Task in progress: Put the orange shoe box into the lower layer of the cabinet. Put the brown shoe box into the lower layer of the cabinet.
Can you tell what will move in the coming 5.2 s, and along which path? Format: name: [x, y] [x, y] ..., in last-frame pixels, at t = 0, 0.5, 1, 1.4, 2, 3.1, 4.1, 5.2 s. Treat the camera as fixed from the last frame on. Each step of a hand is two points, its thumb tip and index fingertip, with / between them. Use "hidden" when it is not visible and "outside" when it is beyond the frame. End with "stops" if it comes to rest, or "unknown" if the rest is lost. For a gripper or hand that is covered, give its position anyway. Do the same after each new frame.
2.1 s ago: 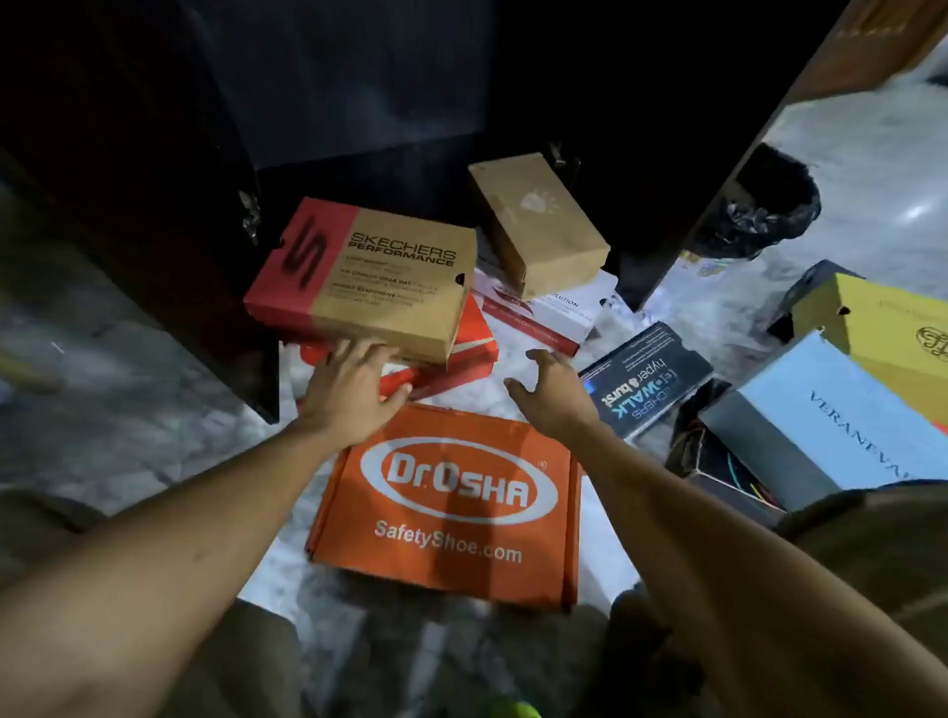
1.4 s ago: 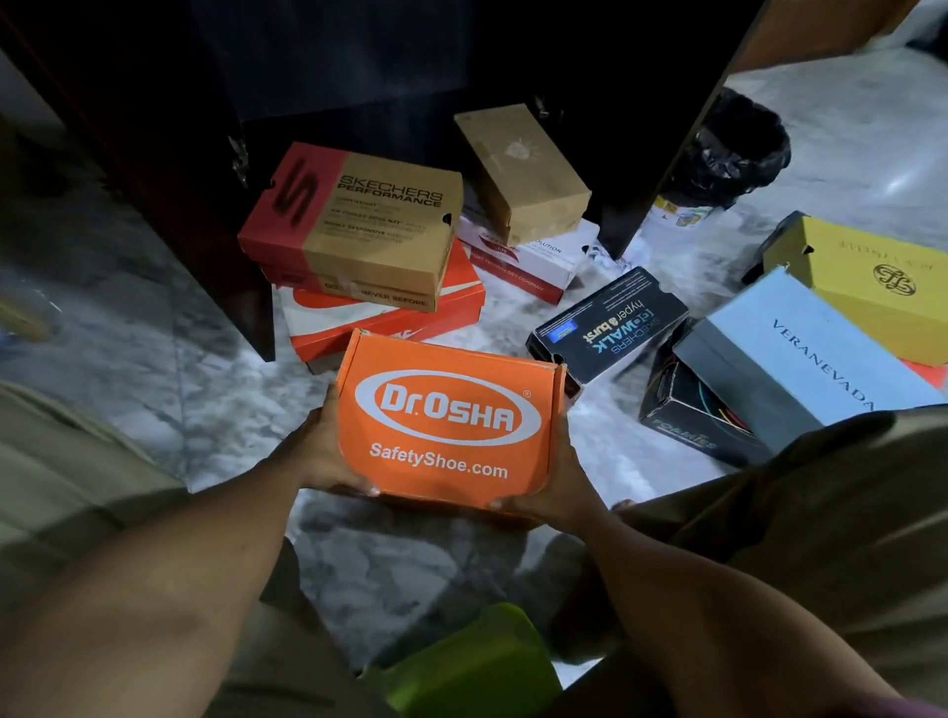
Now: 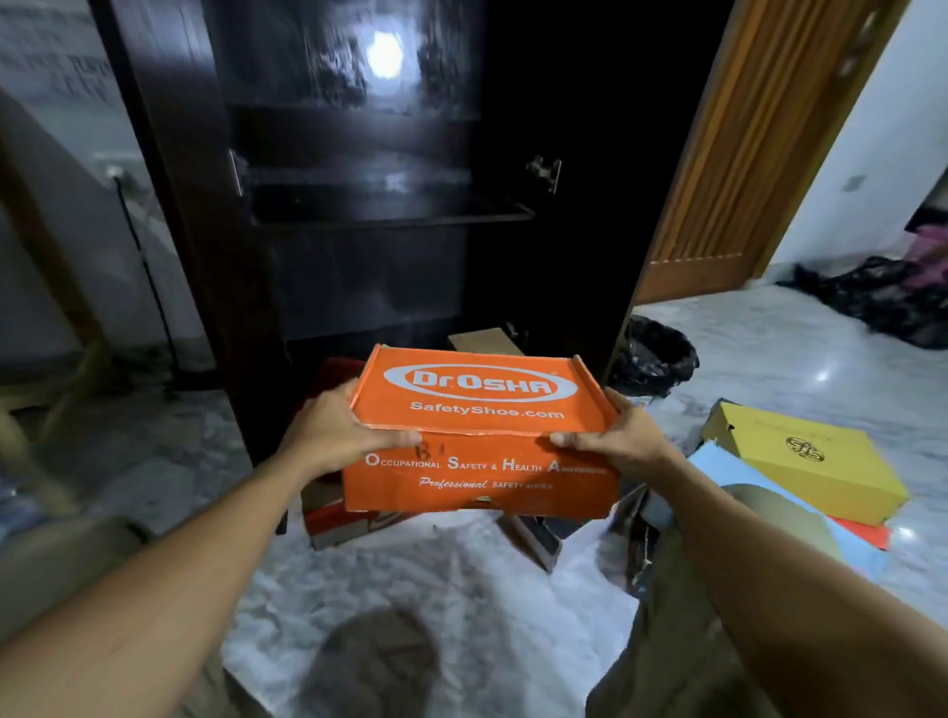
orange Dr.Osha shoe box: [481, 425] [431, 294] [403, 272] [388, 269] [368, 285] [363, 312] [365, 295] [365, 295]
brown and red Skechers shoe box: [338, 376] [338, 376] [338, 376] [338, 376] [338, 376] [338, 376] [379, 305] [406, 341]
left hand: [423, 437]/[390, 397] [378, 315]/[346, 286] [369, 314]/[334, 277] [353, 311]/[320, 276] [340, 335]/[308, 306] [313, 358]/[300, 355] [355, 373]/[322, 359] [381, 443]/[328, 401]
right hand: [554, 441]/[578, 398] [506, 315]/[538, 266] [456, 305]/[470, 260] [432, 299]/[445, 261] [408, 318]/[426, 289] [400, 342]/[418, 326] [417, 355]/[423, 339] [444, 430]/[461, 384]

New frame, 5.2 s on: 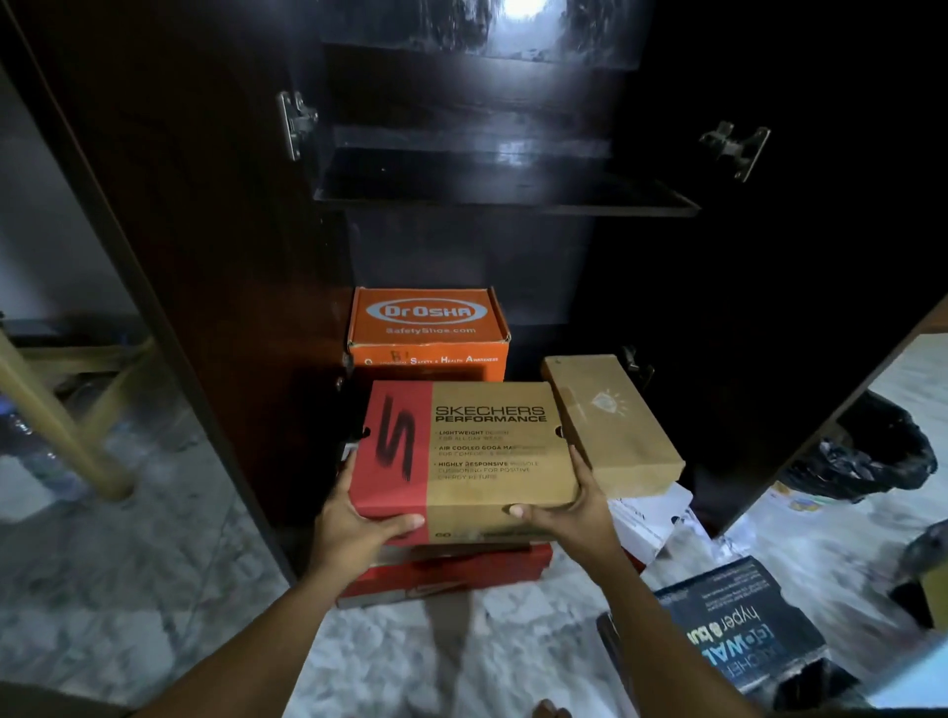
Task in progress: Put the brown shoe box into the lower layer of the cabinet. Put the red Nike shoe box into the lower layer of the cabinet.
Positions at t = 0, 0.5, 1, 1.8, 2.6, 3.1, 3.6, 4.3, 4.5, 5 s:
brown and red Skechers shoe box: [464, 456] [449, 296] [433, 297] [420, 276] [431, 286] stops
red Nike shoe box: [444, 570] [444, 570] [444, 570] [444, 570] [439, 507] [438, 511] [442, 509] [458, 409] [461, 350] [459, 271]
left hand: [425, 524]/[370, 444] [420, 348]/[371, 296] [407, 343]/[356, 315] [394, 329]/[358, 299] [393, 542]/[346, 495] [401, 590]/[353, 547] [401, 576]/[366, 538] [403, 476]/[348, 416] [403, 411]/[353, 355] [411, 300]/[370, 266]
right hand: [516, 520]/[552, 450] [502, 345]/[519, 307] [475, 335]/[504, 310] [459, 329]/[499, 291] [498, 551]/[516, 501] [508, 576]/[524, 502] [502, 564]/[522, 504] [532, 477]/[555, 414] [535, 414]/[558, 356] [519, 300]/[537, 256]

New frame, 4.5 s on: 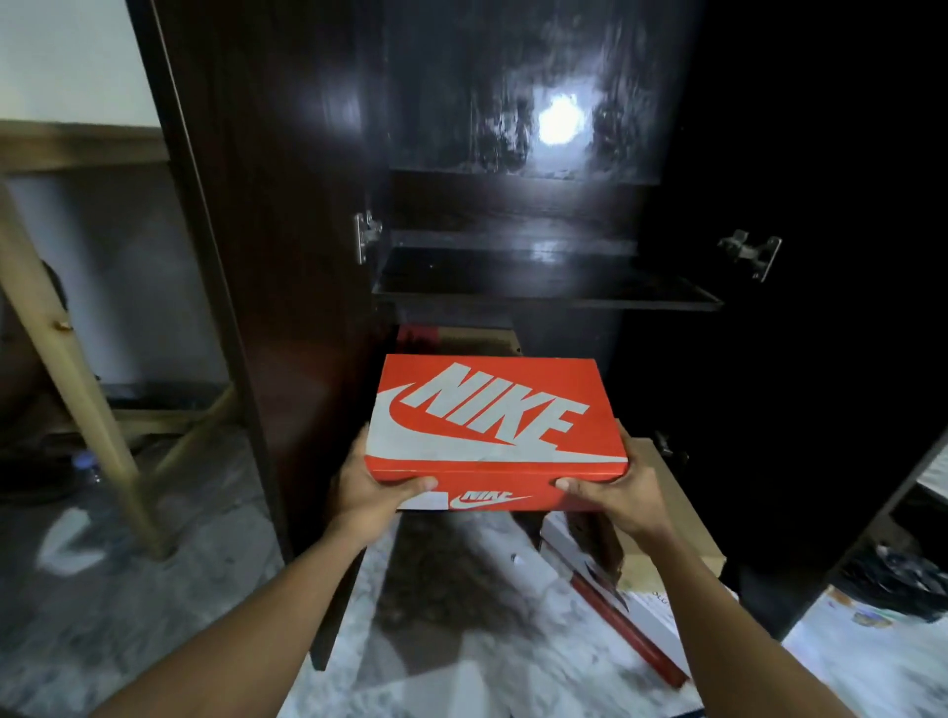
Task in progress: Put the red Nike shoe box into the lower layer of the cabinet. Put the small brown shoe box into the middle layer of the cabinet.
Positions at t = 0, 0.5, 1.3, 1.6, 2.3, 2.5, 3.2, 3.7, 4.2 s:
red Nike shoe box: [493, 428] [494, 358] [479, 347] [469, 341] [459, 337] stops
small brown shoe box with diamond logo: [670, 518] [670, 518] [670, 518] [670, 518] [670, 518] [670, 518] [640, 498] [638, 509] [633, 514]
left hand: [437, 484]/[395, 428] [449, 380]/[415, 348] [437, 358]/[407, 336] [436, 366]/[405, 335] [456, 364]/[424, 333] [512, 385]/[483, 346] [596, 460]/[569, 426] [600, 470]/[570, 436] [585, 526]/[548, 457]
right hand: [563, 494]/[585, 438] [549, 383]/[566, 343] [521, 353]/[561, 342] [508, 359]/[552, 331] [539, 370]/[579, 344] [588, 406]/[628, 376] [601, 526]/[677, 526] [642, 572]/[700, 536] [659, 568]/[731, 540]

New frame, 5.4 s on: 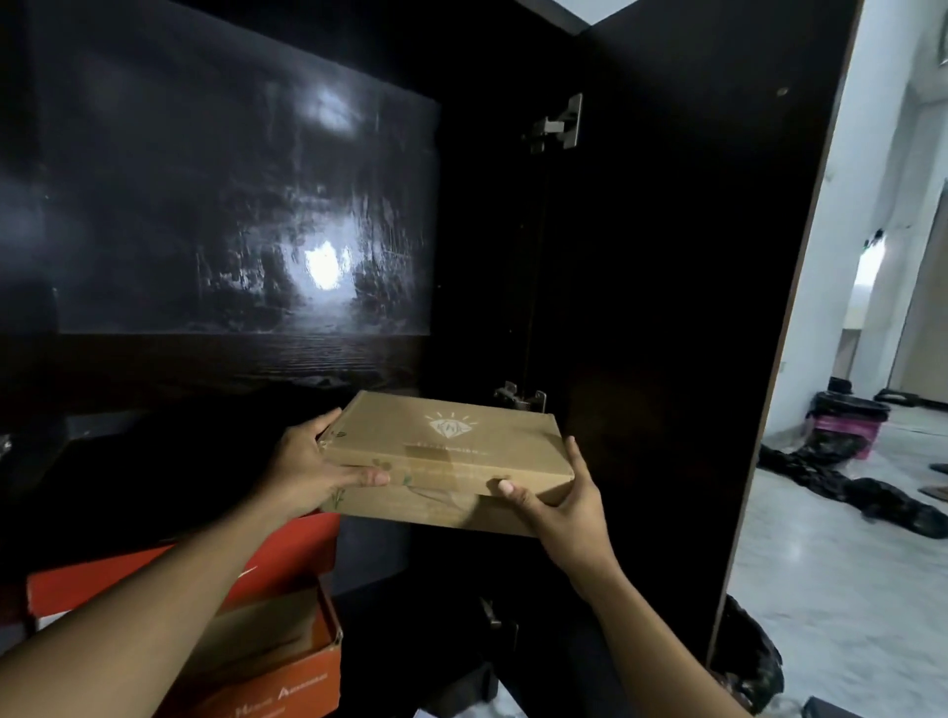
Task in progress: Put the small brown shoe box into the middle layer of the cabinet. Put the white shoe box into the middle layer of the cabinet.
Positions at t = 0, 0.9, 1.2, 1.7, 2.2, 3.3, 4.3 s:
small brown shoe box with diamond logo: [444, 456] [434, 411] [440, 405] [445, 419] [459, 439] stops
white and red Skechers ArchFit shoe box: outside outside outside outside outside outside [501, 390]
left hand: [391, 487]/[343, 412] [443, 408]/[395, 400] [432, 394]/[402, 392] [431, 419]/[410, 420] outside/[408, 694] outside/[369, 683] [421, 384]/[360, 323]
right hand: [504, 489]/[568, 433] [465, 433]/[481, 414] [464, 431]/[470, 405] [490, 465]/[500, 438] outside outside [517, 460]/[615, 419]

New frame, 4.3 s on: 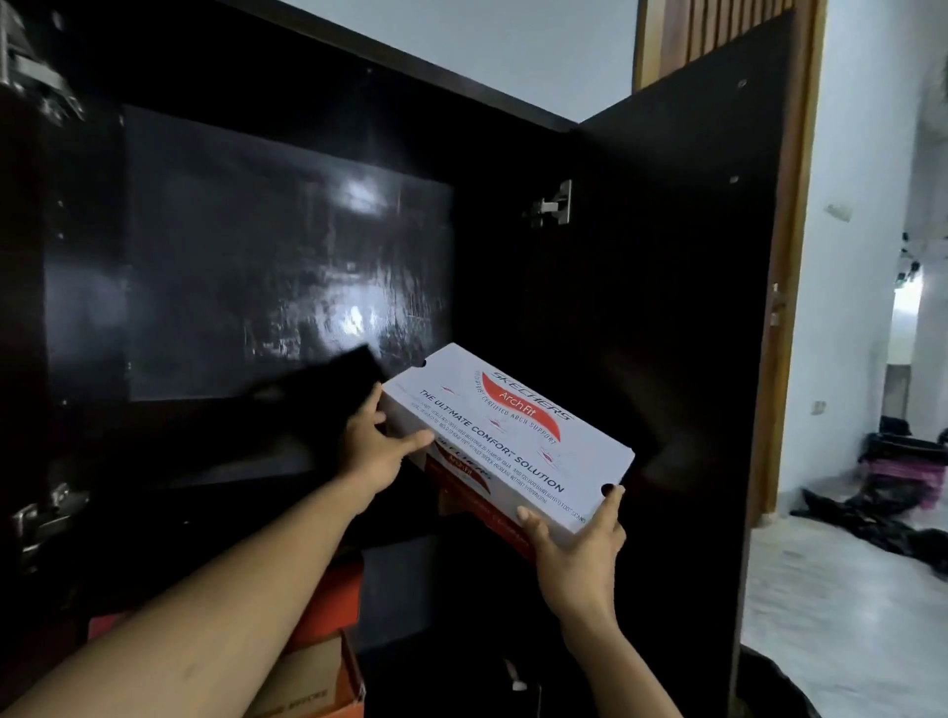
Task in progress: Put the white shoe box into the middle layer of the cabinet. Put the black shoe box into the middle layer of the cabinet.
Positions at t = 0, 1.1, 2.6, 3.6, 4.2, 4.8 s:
white and red Skechers ArchFit shoe box: [504, 444] [478, 419] stops
left hand: [433, 440]/[380, 386] [489, 452]/[448, 407] outside outside outside outside
right hand: [519, 510]/[611, 470] [507, 458]/[520, 412] outside outside outside outside

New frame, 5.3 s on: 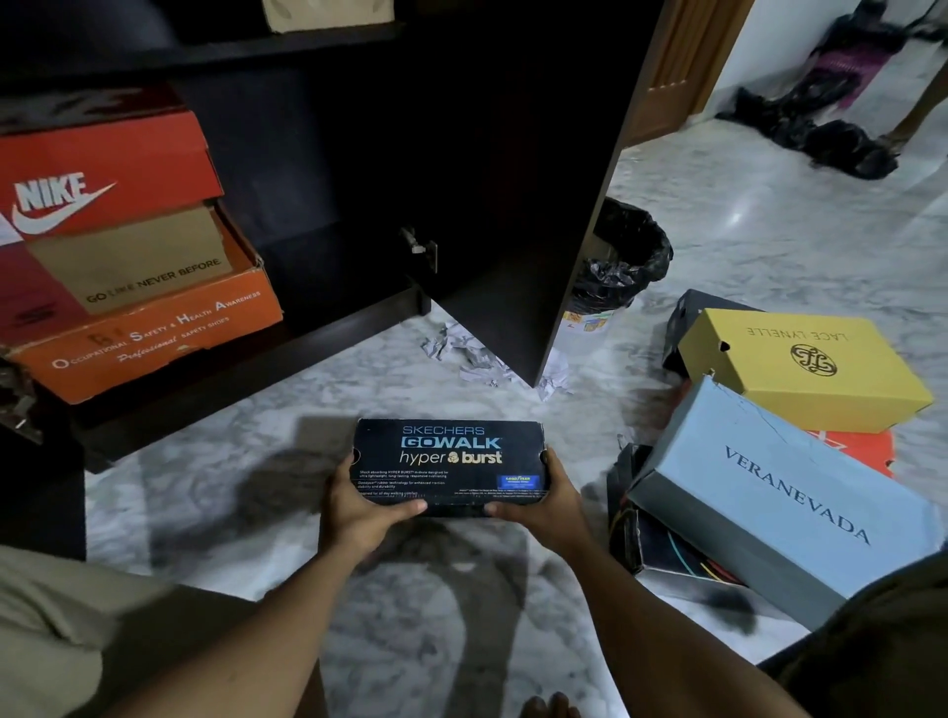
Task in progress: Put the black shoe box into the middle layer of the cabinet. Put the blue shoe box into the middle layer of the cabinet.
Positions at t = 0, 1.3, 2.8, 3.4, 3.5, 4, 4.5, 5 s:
black Skechers GoWalk shoe box: [449, 465] outside outside outside outside outside hidden hidden
light blue Veranevada shoe box: [785, 500] [785, 500] [785, 500] [785, 500] [785, 500] [785, 500] [785, 500] [818, 514]
left hand: [423, 511]/[377, 461] outside outside outside outside [611, 158]/[556, 108] [812, 408]/[769, 355] [736, 516]/[755, 422]
right hand: [488, 515]/[521, 458] outside outside outside outside [720, 210]/[727, 180] outside [867, 598]/outside

